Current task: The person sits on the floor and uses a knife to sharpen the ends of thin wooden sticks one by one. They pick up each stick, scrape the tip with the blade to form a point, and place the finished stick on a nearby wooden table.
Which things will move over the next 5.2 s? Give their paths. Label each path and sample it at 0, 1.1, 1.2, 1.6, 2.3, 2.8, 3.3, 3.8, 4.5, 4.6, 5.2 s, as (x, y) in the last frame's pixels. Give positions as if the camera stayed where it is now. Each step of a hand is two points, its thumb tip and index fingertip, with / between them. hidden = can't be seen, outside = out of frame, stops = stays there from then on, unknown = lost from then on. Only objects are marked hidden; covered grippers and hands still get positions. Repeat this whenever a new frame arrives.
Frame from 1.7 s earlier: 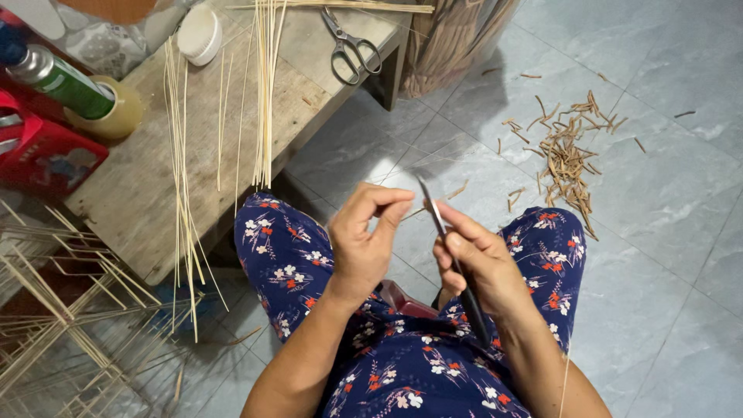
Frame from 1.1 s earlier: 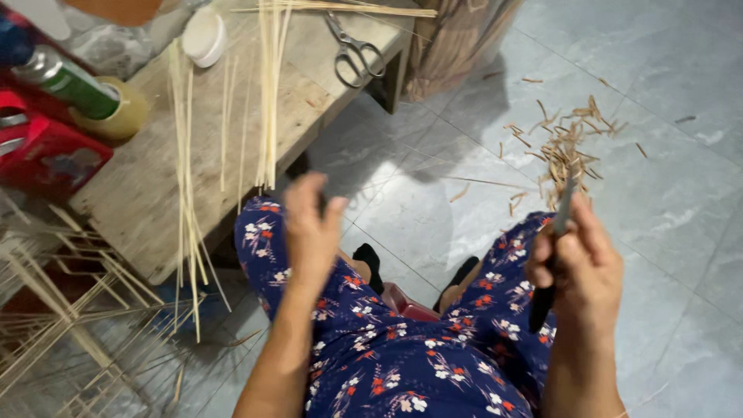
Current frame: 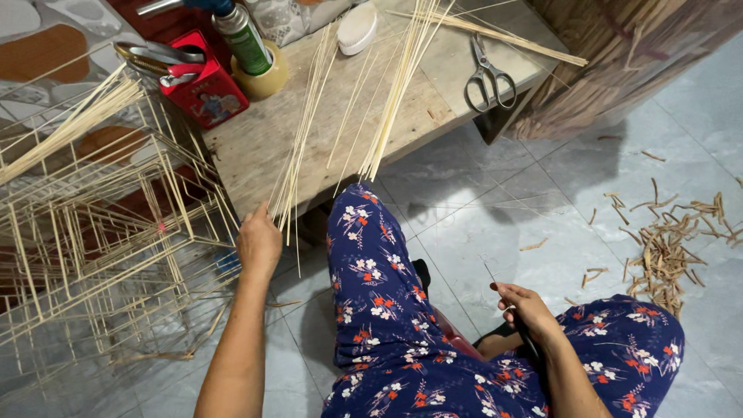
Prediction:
black-handled knife: (514, 313) (501, 315) (502, 309) (502, 301) (504, 306) (507, 308) (514, 308) (526, 309) (577, 301) (584, 293) (579, 282)
thin bamboo stick: hidden hidden hidden hidden hidden hidden (406, 51) (410, 43) (672, 244) (710, 289) (638, 307)
left hand: (267, 214)/(265, 200) (371, 136)/(366, 129) (371, 135)/(366, 131) (349, 134)/(342, 129) (383, 139)/(371, 136) (375, 133)/(371, 133) (381, 132)/(379, 132) (380, 124)/(378, 124) (535, 318)/(557, 313) (554, 339)/(575, 335) (609, 349)/(630, 349)
right hand: (501, 290)/(493, 288) (483, 302)/(482, 291) (486, 296)/(485, 282) (489, 288)/(489, 273) (491, 289)/(492, 275) (495, 289)/(496, 274) (504, 284)/(503, 271) (518, 284)/(516, 268) (570, 280)/(564, 259) (576, 264)/(568, 248) (562, 258)/(557, 250)

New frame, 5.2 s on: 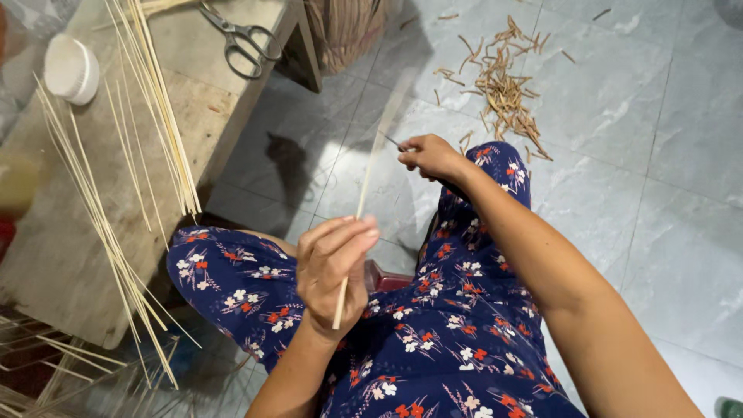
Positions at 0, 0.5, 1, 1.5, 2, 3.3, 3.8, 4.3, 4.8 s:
black-handled knife: (430, 170) (460, 157) (478, 159) (443, 210) (409, 261) (395, 258) stops
thin bamboo stick: (366, 186) (381, 239) (383, 216) (357, 204) (372, 214) (357, 208) (354, 207) (353, 207) (359, 213)
left hand: (372, 238)/(374, 230) (462, 273)/(465, 254) (405, 195)/(402, 193) (359, 202)/(377, 184) (377, 223)/(384, 210) (365, 215)/(362, 203) (358, 214)/(352, 206) (356, 212)/(348, 211) (357, 215)/(355, 207)
right hand: (402, 159)/(399, 153) (441, 144)/(433, 139) (465, 132)/(454, 134) (438, 198)/(411, 173) (405, 253)/(385, 205) (390, 247)/(373, 202) (385, 247)/(370, 202) (382, 244)/(367, 202) (388, 248)/(375, 202)

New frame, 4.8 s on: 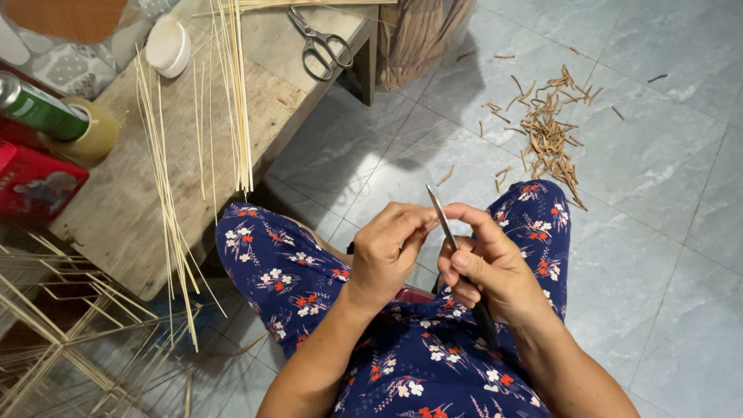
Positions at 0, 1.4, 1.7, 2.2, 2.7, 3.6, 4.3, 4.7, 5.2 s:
black-handled knife: (461, 264) (455, 234) (480, 212) (500, 191) (516, 182) (572, 173) (449, 203) (436, 184) (426, 167)
thin bamboo stick: (434, 218) (446, 166) (481, 147) (493, 152) (478, 174) (438, 213) (427, 183) (420, 158) (369, 117)
left hand: (429, 220)/(433, 212) (424, 236)/(425, 215) (413, 251)/(424, 242) (399, 275)/(397, 239) (413, 247)/(425, 236) (369, 288)/(383, 275) (390, 248)/(410, 245) (370, 232)/(383, 222) (348, 205)/(357, 203)
right hand: (458, 255)/(444, 212) (437, 235)/(451, 188) (462, 211)/(480, 168) (479, 190)/(494, 157) (497, 180)/(513, 148) (559, 152)/(576, 123) (423, 192)/(419, 194) (408, 173)/(411, 183) (400, 157)/(397, 163)

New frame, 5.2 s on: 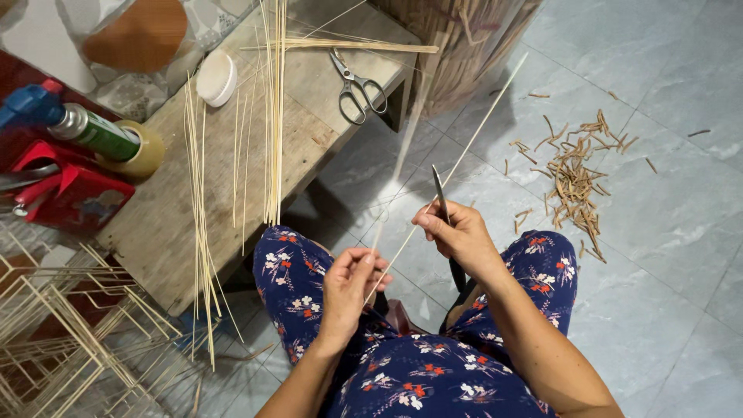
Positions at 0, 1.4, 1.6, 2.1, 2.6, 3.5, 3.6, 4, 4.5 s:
black-handled knife: (448, 230) (457, 285) (447, 282) (520, 237) (567, 211) (471, 272) (454, 283) (486, 238) (489, 262)
thin bamboo stick: (397, 174) (400, 182) (408, 174) (361, 160) (349, 166) (399, 172) (406, 172) (410, 167) (423, 163)
thin split bamboo strip: (446, 180) (435, 181) (454, 176) (454, 222) (438, 226) (485, 172) (479, 174) (483, 188) (515, 169)
left hand: (369, 256)/(378, 254) (395, 249)/(398, 248) (394, 258)/(397, 257) (351, 288)/(352, 289) (335, 286)/(336, 289) (384, 264)/(387, 265) (386, 262)/(390, 265) (382, 267)/(385, 268) (394, 261)/(397, 259)
right hand: (423, 217)/(420, 222) (433, 261)/(419, 222) (428, 265)/(409, 230) (517, 212)/(493, 189) (584, 183)/(568, 158) (448, 244)/(435, 211) (426, 267)/(410, 233) (477, 217)/(462, 193) (469, 234)/(457, 201)

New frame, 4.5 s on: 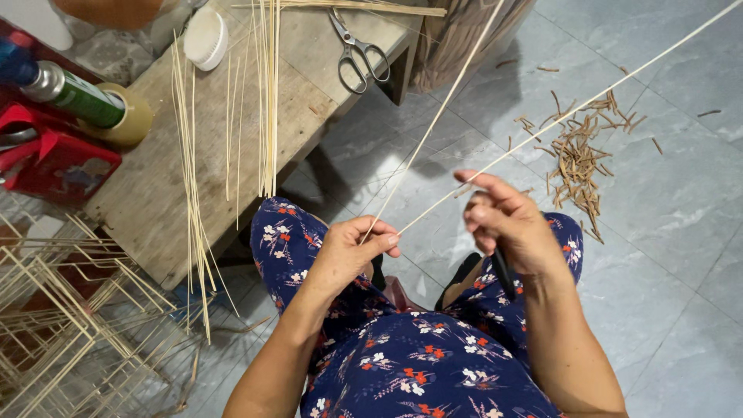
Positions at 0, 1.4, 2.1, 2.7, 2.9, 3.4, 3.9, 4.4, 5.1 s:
black-handled knife: (492, 240) (469, 244) (495, 213) (489, 215) (482, 218) (460, 245) (442, 261) (450, 264) (449, 264)
thin bamboo stick: (426, 137) (432, 146) (406, 161) (162, 186) (163, 202) (220, 169) (488, 139) (521, 143) (493, 164)
thin split bamboo strip: (522, 144) (506, 140) (491, 164) (203, 220) (198, 225) hidden hidden hidden hidden
left hand: (393, 239)/(396, 237) (381, 251)/(387, 250) (365, 260)/(370, 265) (207, 248)/(210, 248) (200, 251)/(201, 251) (231, 231)/(238, 222) (393, 238)/(398, 236) (403, 244)/(408, 245) (394, 249)/(404, 244)
right hand: (473, 211)/(461, 177) (447, 216)/(435, 190) (487, 187)/(473, 168) (481, 187)/(467, 173) (473, 190)/(460, 176) (448, 206)/(430, 198) (422, 249)/(411, 212) (433, 252)/(424, 218) (429, 251)/(421, 222)

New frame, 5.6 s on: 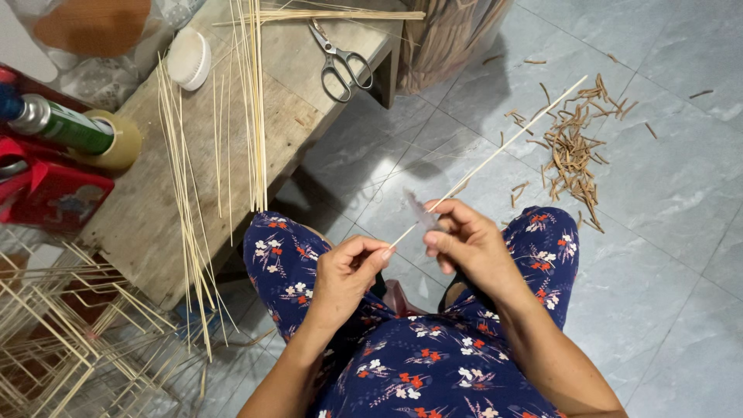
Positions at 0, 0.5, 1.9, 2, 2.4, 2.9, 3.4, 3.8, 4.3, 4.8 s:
black-handled knife: (450, 250) (461, 230) (467, 229) (472, 224) (512, 206) (479, 230) (484, 235) (499, 229) (492, 229) (466, 231)
thin bamboo stick: (455, 189) (434, 209) (407, 234) (405, 236) (400, 245) (405, 230) (418, 218) (436, 210) (424, 220) (400, 209)
left hand: (389, 252)/(390, 253) (381, 261)/(382, 258) (377, 263)/(382, 260) (374, 267)/(380, 263) (364, 272)/(371, 268) (386, 250)/(389, 242) (394, 204)/(402, 207) (411, 222)/(405, 197) (415, 223)/(418, 222) (397, 212)/(394, 210)
right hand: (428, 236)/(422, 213) (445, 220)/(440, 202) (448, 213)/(442, 202) (457, 205)/(452, 196) (507, 171)/(504, 160) (468, 208)/(454, 181) (474, 209)/(460, 182) (492, 201)/(477, 172) (485, 203)/(469, 175) (450, 231)/(457, 169)

